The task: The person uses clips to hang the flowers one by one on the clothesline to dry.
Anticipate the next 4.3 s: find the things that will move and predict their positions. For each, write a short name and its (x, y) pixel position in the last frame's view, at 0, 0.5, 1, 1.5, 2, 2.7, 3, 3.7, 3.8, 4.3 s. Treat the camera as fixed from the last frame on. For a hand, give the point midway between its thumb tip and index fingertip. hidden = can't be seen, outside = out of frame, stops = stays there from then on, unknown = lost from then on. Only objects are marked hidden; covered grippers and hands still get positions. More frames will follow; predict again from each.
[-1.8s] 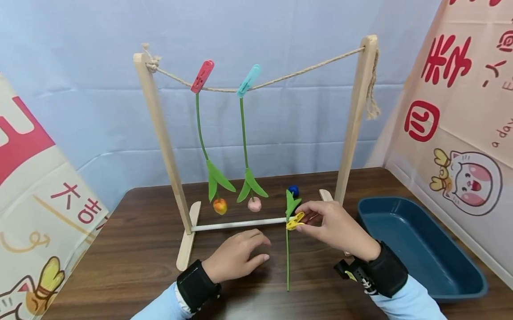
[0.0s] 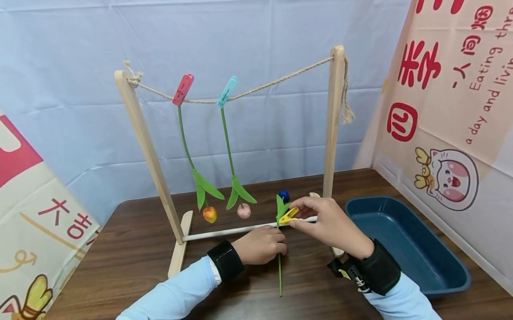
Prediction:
yellow clothespin: (289, 216) (290, 218) (293, 211) (301, 201) stops
blue artificial tulip: (280, 240) (282, 242) (283, 242) (286, 237) (289, 229) (281, 199) (276, 191) (278, 171) (278, 169) (277, 158)
left hand: (287, 251) (289, 252) (291, 249) (297, 244) (295, 228) (292, 197) (289, 188) (288, 158) (288, 156) (287, 140)
right hand: (295, 217) (296, 218) (300, 212) (309, 201) stops

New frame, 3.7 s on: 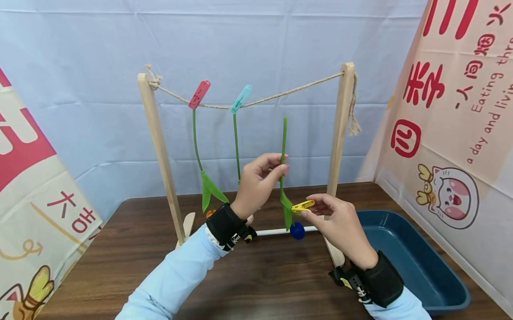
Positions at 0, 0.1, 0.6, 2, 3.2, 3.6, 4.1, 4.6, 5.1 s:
yellow clothespin: (303, 206) (303, 206) (305, 205) (312, 195) (308, 120) (306, 96) (294, 83) (291, 85) (288, 91)
blue artificial tulip: (282, 176) (282, 174) (282, 164) stops
left hand: (293, 164) (292, 162) (292, 147) (293, 138) stops
right hand: (310, 207) (310, 207) (312, 205) (321, 194) (320, 118) (316, 92) (305, 75) (302, 77) (300, 81)

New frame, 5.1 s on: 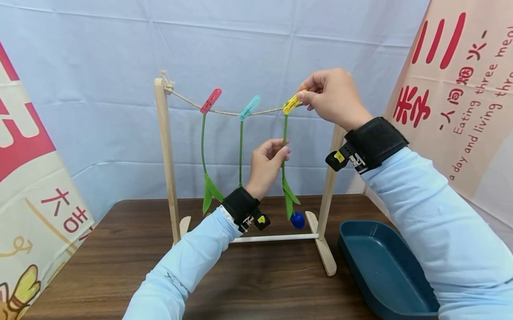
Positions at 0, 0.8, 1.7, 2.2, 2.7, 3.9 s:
left hand: (295, 145) (293, 148) (286, 148) (281, 152) (277, 159) (268, 206)
right hand: (305, 95) (300, 100) (306, 94) (309, 98) (307, 125) (290, 204)

